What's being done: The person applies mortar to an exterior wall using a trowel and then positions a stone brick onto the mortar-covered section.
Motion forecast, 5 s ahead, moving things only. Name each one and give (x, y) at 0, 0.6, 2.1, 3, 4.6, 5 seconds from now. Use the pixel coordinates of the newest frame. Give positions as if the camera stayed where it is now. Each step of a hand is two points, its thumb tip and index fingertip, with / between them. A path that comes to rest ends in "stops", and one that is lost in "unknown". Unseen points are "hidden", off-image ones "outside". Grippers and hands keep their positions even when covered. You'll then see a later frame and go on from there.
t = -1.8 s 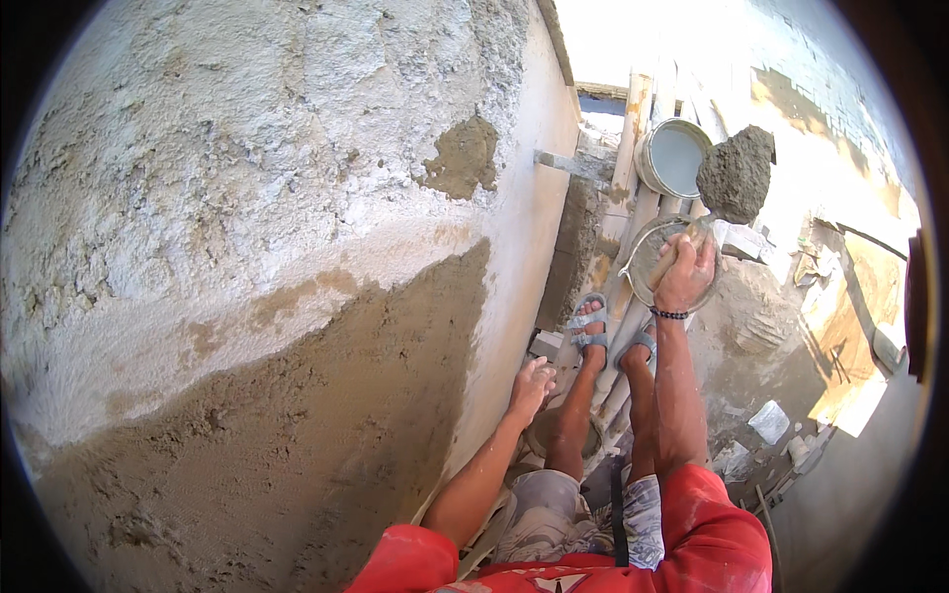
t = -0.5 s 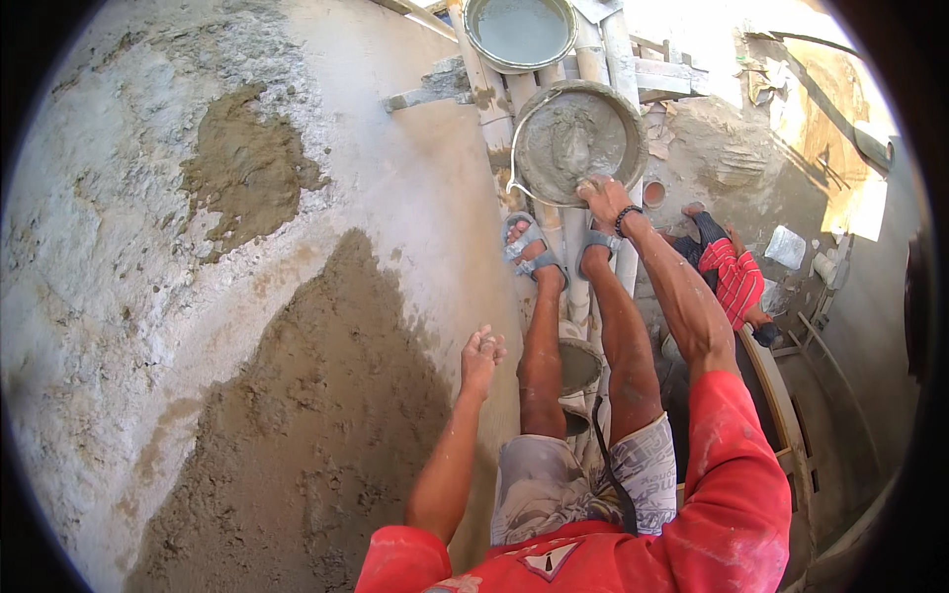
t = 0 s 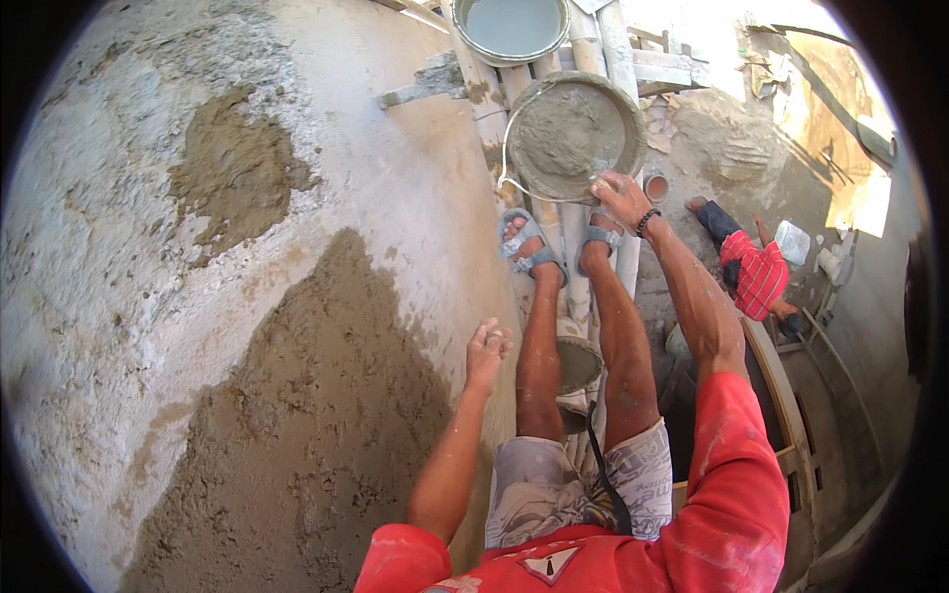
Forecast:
steel trowel with wooden handle: (578, 160) (630, 142) (588, 104) (590, 165) (127, 381) (355, 168)
mortar bucket with wire handle: (574, 136) (574, 136) (568, 137) (572, 142) (558, 151) (558, 151)
left hand: (497, 332)/(495, 320) (498, 332)/(495, 317) (504, 173)/(481, 150) (515, 172)/(502, 141) (456, 378)/(451, 358) (470, 381)/(463, 362)
right hand: (595, 190)/(598, 177) (636, 211)/(627, 191) (614, 126)/(614, 125) (619, 193)/(612, 182) (202, 451)/(165, 413) (356, 236)/(369, 210)

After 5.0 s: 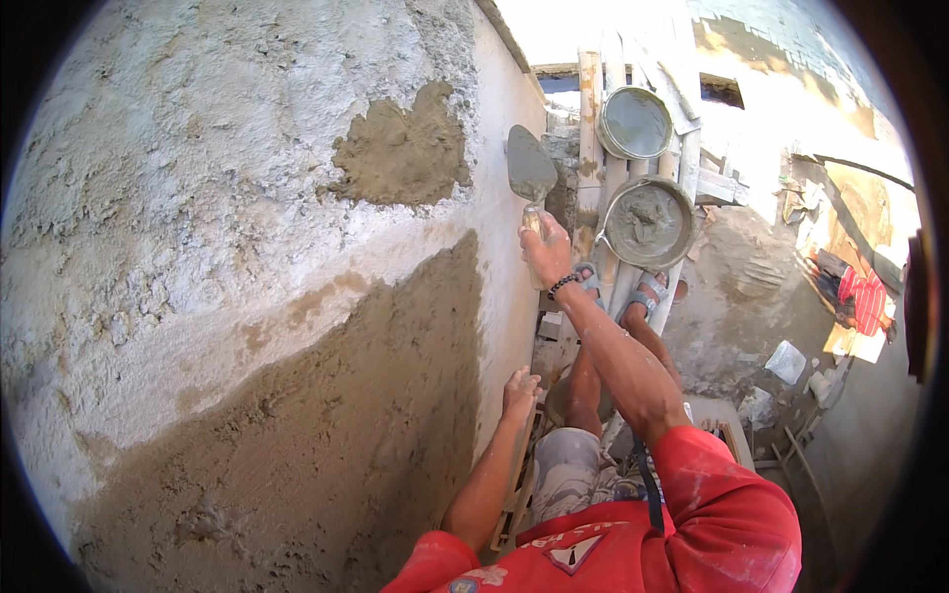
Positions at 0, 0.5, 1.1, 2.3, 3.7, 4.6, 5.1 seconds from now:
steel trowel with wooden handle: (534, 187) (505, 203) (697, 238) (687, 223) (666, 245) (398, 140) (678, 238)
left hand: (534, 379)/(527, 366) (535, 371)/(528, 359) (577, 308)/(572, 293) (606, 257)/(596, 237) (564, 323)/(556, 311) (520, 368)/(516, 356) (577, 289)/(568, 273)
right hand: (520, 230)/(527, 218) (511, 252)/(515, 238) (698, 262)/(702, 256) (687, 244)/(692, 236) (678, 271)/(673, 267) (407, 225)/(419, 181) (681, 281)/(689, 270)

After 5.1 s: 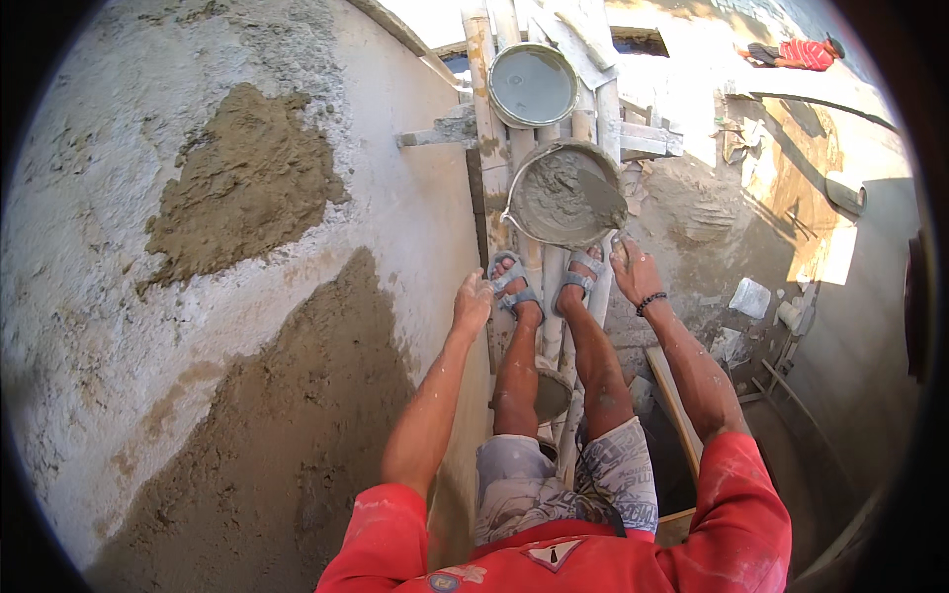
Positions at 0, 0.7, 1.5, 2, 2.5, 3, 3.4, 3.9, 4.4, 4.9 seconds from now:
steel trowel with wooden handle: (609, 212) (585, 224) (593, 218) (569, 112) (344, 127) (398, 112) (364, 128) (341, 203) (319, 251) (617, 35)
mortar bucket with wire handle: (566, 194) (586, 202) (573, 194) stops
left hand: (498, 285)/(487, 268) (527, 209)/(532, 184) (509, 225)/(486, 200) (471, 335)/(463, 317) (459, 348)/(453, 334) (563, 317)/(558, 301) (581, 320)/(568, 301) (580, 326)/(567, 308) (567, 349)/(556, 328) (494, 351)/(488, 338)
right hand: (618, 262)/(626, 247) (592, 241)/(594, 238) (606, 251)/(601, 245) (546, 157)/(553, 140) (352, 201)/(361, 165) (395, 147)/(400, 134) (369, 170)/(371, 157) (358, 258)/(357, 232) (359, 303)/(341, 278) (545, 76)/(574, 51)

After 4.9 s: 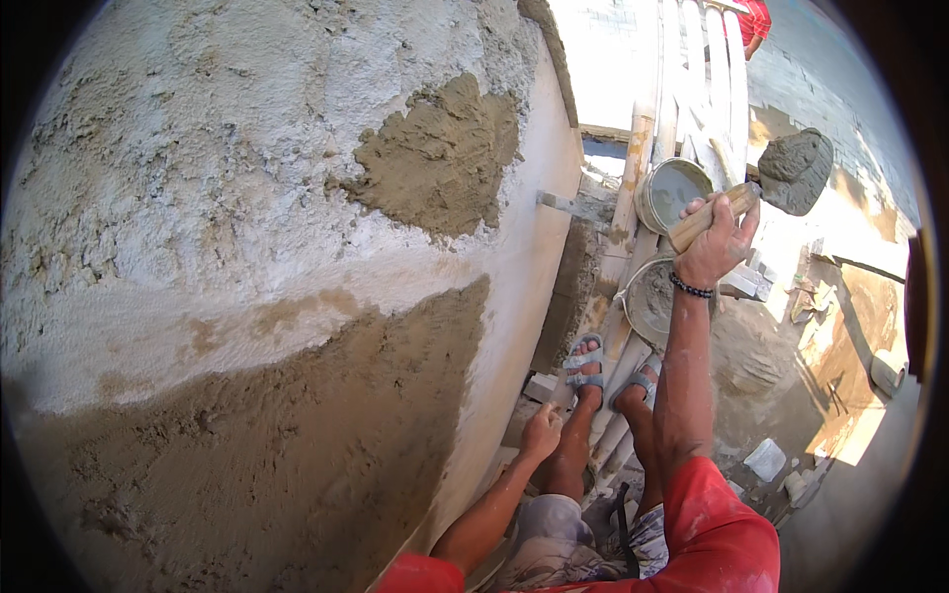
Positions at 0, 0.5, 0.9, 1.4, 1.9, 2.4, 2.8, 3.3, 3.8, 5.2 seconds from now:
steel trowel with wooden handle: (771, 184) (575, 222) (714, 318) (683, 312) (667, 319) (681, 330) (746, 227) (408, 77) (684, 326) (664, 332)
mortar bucket with wire handle: (661, 302) (661, 302) (661, 302) (673, 307) (673, 307) (671, 306) (671, 306) (671, 306) (671, 306) (681, 310)
left hand: (557, 417)/(554, 404) (571, 394)/(569, 378) (617, 303)/(610, 279) (625, 304)/(632, 289) (618, 309)/(623, 294) (599, 342)/(589, 318) (541, 407)/(536, 391) (515, 429)/(510, 415) (582, 359)/(573, 342) (630, 299)/(632, 283)
right hand: (715, 198)/(736, 184) (565, 298)/(582, 263) (716, 357)/(722, 349) (687, 323)/(690, 319) (676, 346)/(672, 341) (688, 362)/(681, 362) (728, 269)/(722, 262) (409, 177)/(432, 129) (679, 369)/(689, 352) (672, 359)/(667, 351)

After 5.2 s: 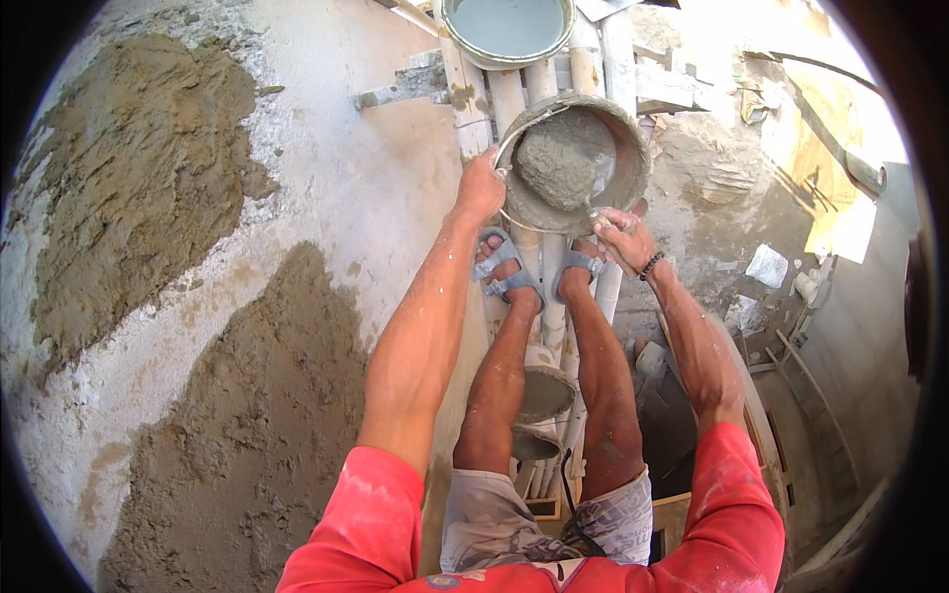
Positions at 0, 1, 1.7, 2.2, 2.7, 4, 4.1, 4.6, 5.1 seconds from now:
steel trowel with wooden handle: (572, 194) outside (298, 15) (252, 32) (226, 123) (113, 376) (256, 259) (553, 173) (553, 173)
left hand: (502, 173)/(498, 149) (553, 326)/(543, 296) (551, 309)/(540, 286) (535, 307)/(527, 295) (551, 312)/(541, 293) (475, 355)/(464, 331) (485, 358)/(476, 333) (490, 358)/(486, 326) (575, 299)/(568, 253)
right hand: (597, 228)/(589, 217) (346, 4)/outside (282, 60)/(294, 44) (244, 71)/(253, 54) (230, 188)/(235, 154) (189, 465)/(144, 421) (301, 404)/(288, 343) (593, 188)/(617, 167) (710, 205)/(707, 199)

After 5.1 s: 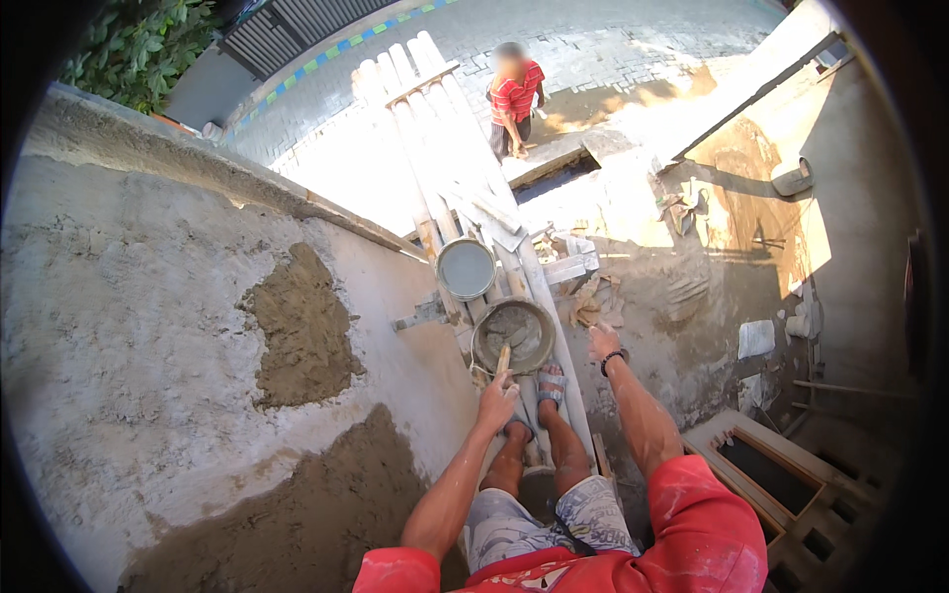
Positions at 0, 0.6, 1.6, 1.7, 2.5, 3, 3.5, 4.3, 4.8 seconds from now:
flat gray stone brick: hidden (552, 73) (516, 451) (516, 447) (580, 415) (607, 415) (558, 395) (93, 97) (181, 152)
left hand: (513, 387)/(508, 372) (491, 180)/(455, 164) (515, 444)/(503, 411) (517, 440)/(507, 403) unknown
right hand: (587, 327)/(593, 324) (635, 181)/(606, 184) (543, 431)/(528, 423) (542, 429)/(527, 421) (599, 408)/(589, 404) (628, 409)/(618, 405) (595, 388)/(572, 394) (104, 105)/(112, 80) (226, 149)/(230, 143)

